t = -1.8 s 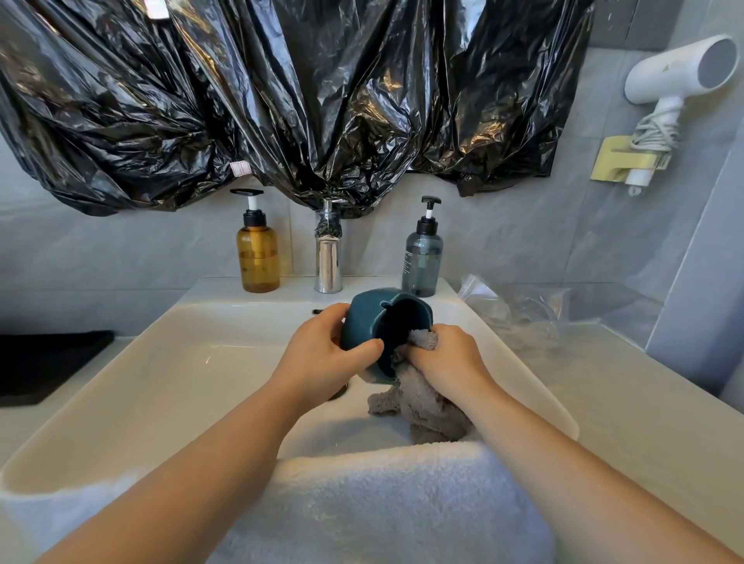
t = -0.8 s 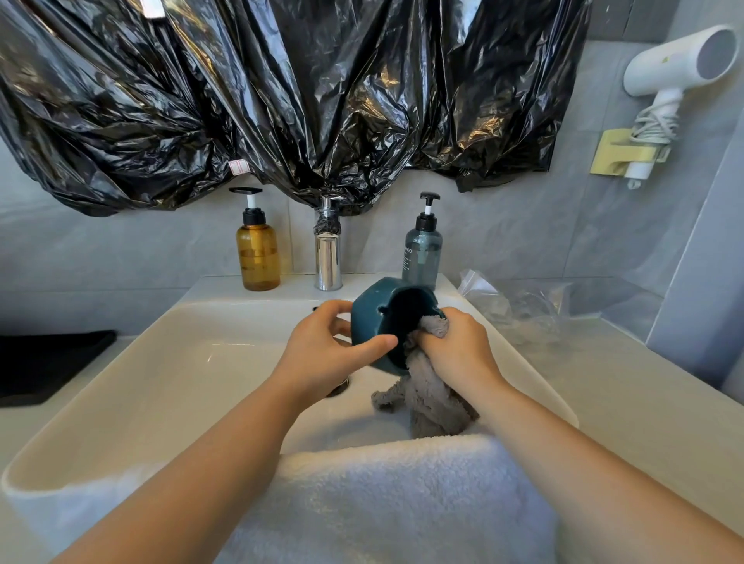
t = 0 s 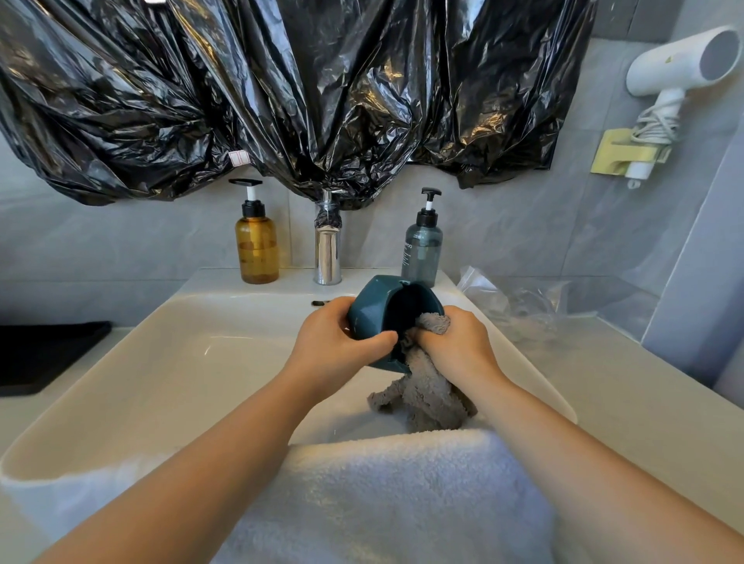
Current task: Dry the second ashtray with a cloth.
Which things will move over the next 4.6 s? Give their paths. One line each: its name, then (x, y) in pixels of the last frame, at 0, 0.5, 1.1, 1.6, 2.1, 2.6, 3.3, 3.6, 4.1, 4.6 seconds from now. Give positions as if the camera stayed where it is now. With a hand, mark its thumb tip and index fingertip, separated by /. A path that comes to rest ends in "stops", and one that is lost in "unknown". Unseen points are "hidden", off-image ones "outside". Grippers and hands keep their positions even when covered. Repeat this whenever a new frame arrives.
dark teal ceramic ashtray: (394, 321) (395, 325) (392, 327) (385, 348) (366, 340) (366, 340) (365, 333) (366, 335) (369, 333) (363, 326)
gray cloth: (427, 383) (432, 382) (431, 380) (431, 386) (420, 363) (414, 378) (400, 364) (397, 362) (400, 362) (400, 381)
left hand: (394, 337)/(380, 314) (397, 341)/(373, 307) (393, 324)/(373, 314) (380, 323)/(376, 321) (359, 302)/(353, 311) (354, 295)/(356, 309) (355, 295)/(362, 313) (353, 296)/(363, 309) (348, 293)/(357, 307) (343, 288)/(348, 299)
right hand: (416, 323)/(416, 324) (419, 324)/(426, 335) (420, 327)/(421, 340) (410, 328)/(414, 335) (412, 302)/(423, 291) (387, 331)/(382, 319) (360, 378)/(360, 304) (356, 377)/(348, 307) (361, 374)/(342, 348) (360, 374)/(371, 354)

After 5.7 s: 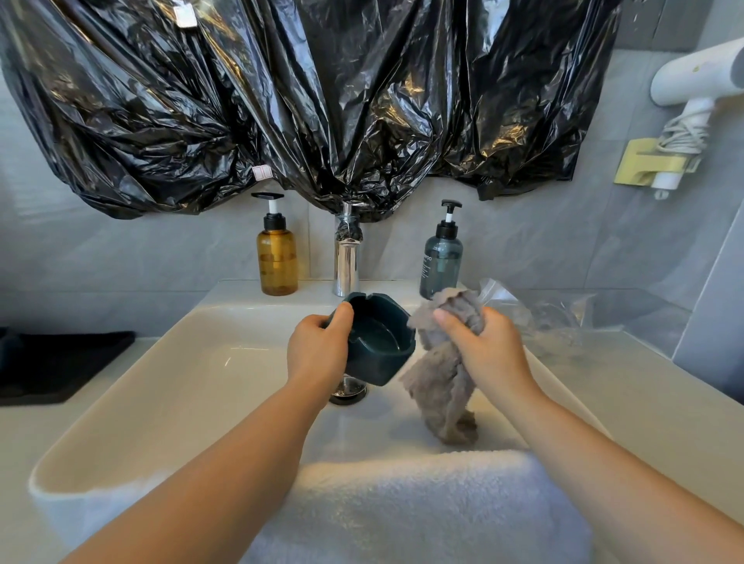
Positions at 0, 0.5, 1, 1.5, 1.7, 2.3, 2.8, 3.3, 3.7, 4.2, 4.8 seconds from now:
dark teal ceramic ashtray: (375, 337) (381, 333) (389, 333) (395, 351) (387, 354) (370, 357) (371, 367) (375, 365) (377, 364) (380, 352) (375, 373)
gray cloth: (443, 367) (436, 405) (447, 418) (445, 410) (447, 408) (431, 377) (430, 397) (428, 399) (433, 406) (437, 400) (433, 399)
left hand: (343, 301)/(349, 320) (350, 310)/(361, 319) (343, 304)/(358, 306) (396, 331)/(383, 352) (391, 326)/(383, 352) (368, 325)/(378, 342) (376, 332)/(381, 350) (380, 332)/(386, 350) (377, 328)/(388, 345) (370, 318)/(385, 338) (387, 334)/(393, 349)
right hand: (435, 312)/(441, 321) (392, 338)/(391, 304) (384, 373)/(401, 320) (390, 383)/(402, 330) (396, 377)/(404, 318) (430, 323)/(426, 296) (405, 336)/(397, 320) (401, 335)/(396, 323) (409, 336)/(398, 325) (423, 324)/(411, 311) (407, 337)/(391, 321)

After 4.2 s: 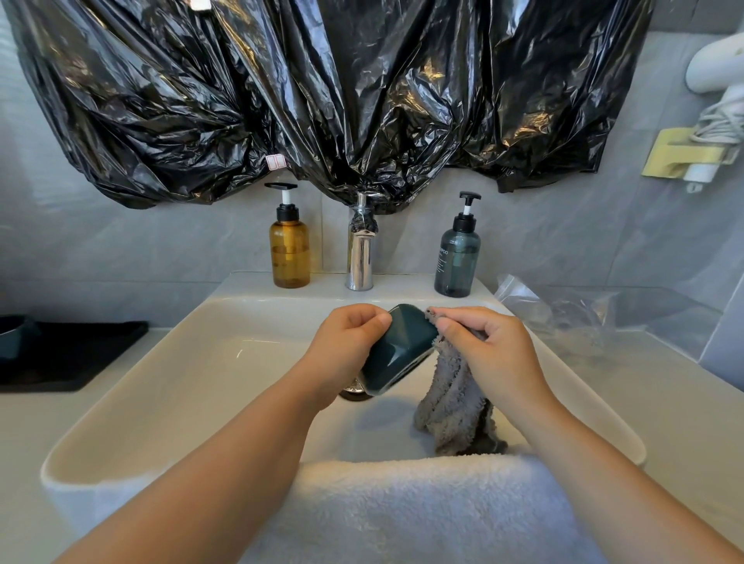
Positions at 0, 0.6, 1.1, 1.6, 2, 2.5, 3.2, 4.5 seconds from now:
dark teal ceramic ashtray: (396, 348) (391, 369) (395, 366) (394, 362) (395, 368) (392, 363) (408, 360) (407, 366)
left hand: (385, 312)/(401, 333) (404, 328)/(409, 344) (411, 330)/(412, 336) (411, 340)/(417, 335) (410, 327)/(416, 337) (401, 341)/(410, 340) (414, 344)/(425, 339) (418, 347)/(425, 347)
right hand: (441, 319)/(429, 305) (424, 333)/(408, 315) (437, 324)/(414, 307) (431, 330)/(409, 303) (437, 329)/(418, 306) (421, 332)/(404, 301) (449, 316)/(426, 304) (448, 318)/(423, 307)

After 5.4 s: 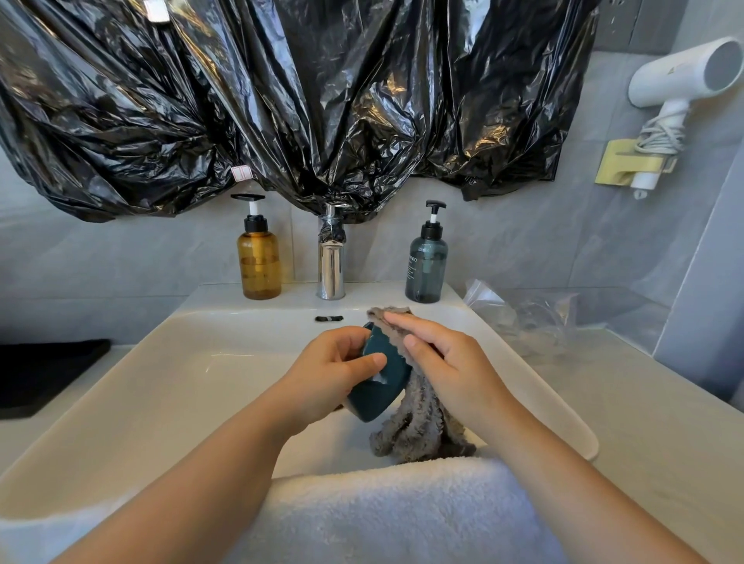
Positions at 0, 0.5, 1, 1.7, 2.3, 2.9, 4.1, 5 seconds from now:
left hand: (386, 352)/(396, 352) (392, 345)/(397, 343) (372, 339)/(392, 345) (378, 334)/(391, 351) (381, 350)/(400, 357) (390, 344)/(398, 355) (383, 359)/(396, 362) (391, 350)/(401, 359)
right hand: (408, 333)/(386, 306) (408, 328)/(385, 311) (424, 318)/(405, 301) (406, 334)/(381, 322) (419, 320)/(397, 308) (420, 317)/(395, 305) (408, 326)/(391, 304) (422, 322)/(398, 314)

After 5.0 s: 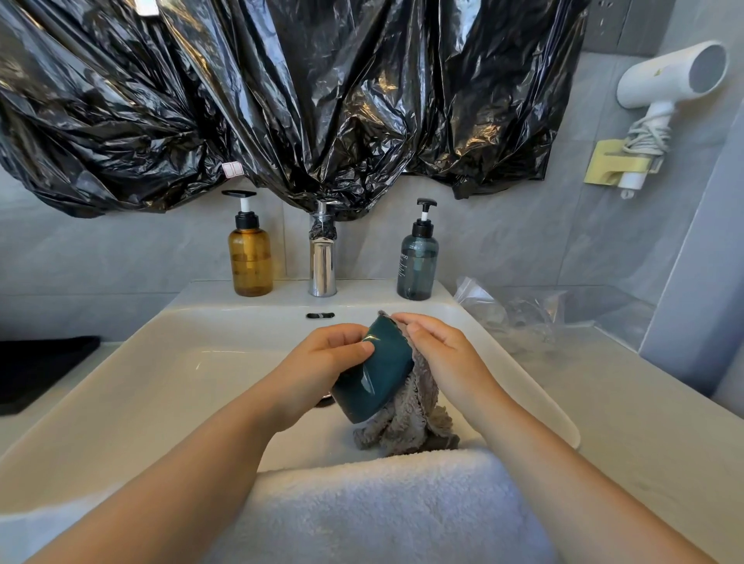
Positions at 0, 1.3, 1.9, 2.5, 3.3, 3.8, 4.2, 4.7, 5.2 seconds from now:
left hand: (379, 346)/(389, 355) (381, 350)/(394, 348) (381, 354)/(392, 362) (373, 358)/(389, 366) (376, 332)/(396, 349) (365, 327)/(374, 348) (374, 339)/(384, 352) (372, 349)/(386, 356) (378, 347)/(390, 353)
right hand: (411, 318)/(387, 311) (402, 320)/(381, 308) (414, 317)/(392, 303) (407, 316)/(392, 311) (405, 321)/(381, 318) (412, 317)/(390, 310) (394, 326)/(372, 309) (396, 325)/(379, 302) (404, 324)/(380, 316)

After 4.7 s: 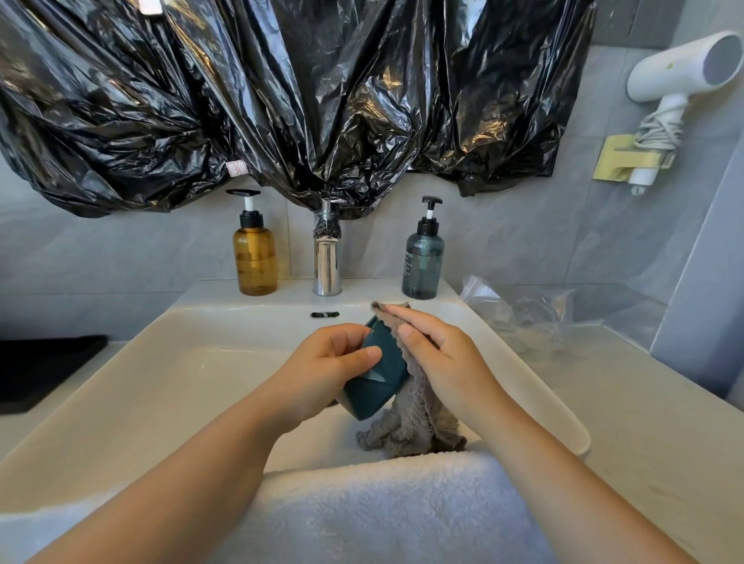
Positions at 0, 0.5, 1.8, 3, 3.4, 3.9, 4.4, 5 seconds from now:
dark teal ceramic ashtray: (373, 369) (369, 378) (378, 376) (394, 366) (367, 374) (352, 349) (342, 351) (347, 333)
gray cloth: (415, 397) (417, 401) (421, 403) (425, 405) (414, 400) (417, 389) (398, 386) (408, 401)
left hand: (377, 348)/(391, 356) (382, 347)/(395, 353) (387, 363)/(403, 347) (382, 378)/(410, 355) (382, 344)/(393, 348) (341, 313)/(355, 316) (339, 310)/(353, 319) (320, 296)/(337, 296)
right hand: (401, 324)/(384, 301) (409, 323)/(385, 315) (413, 323)/(388, 311) (423, 309)/(398, 313) (408, 323)/(384, 314) (438, 311)/(421, 303) (376, 301)/(372, 301) (401, 335)/(393, 342)

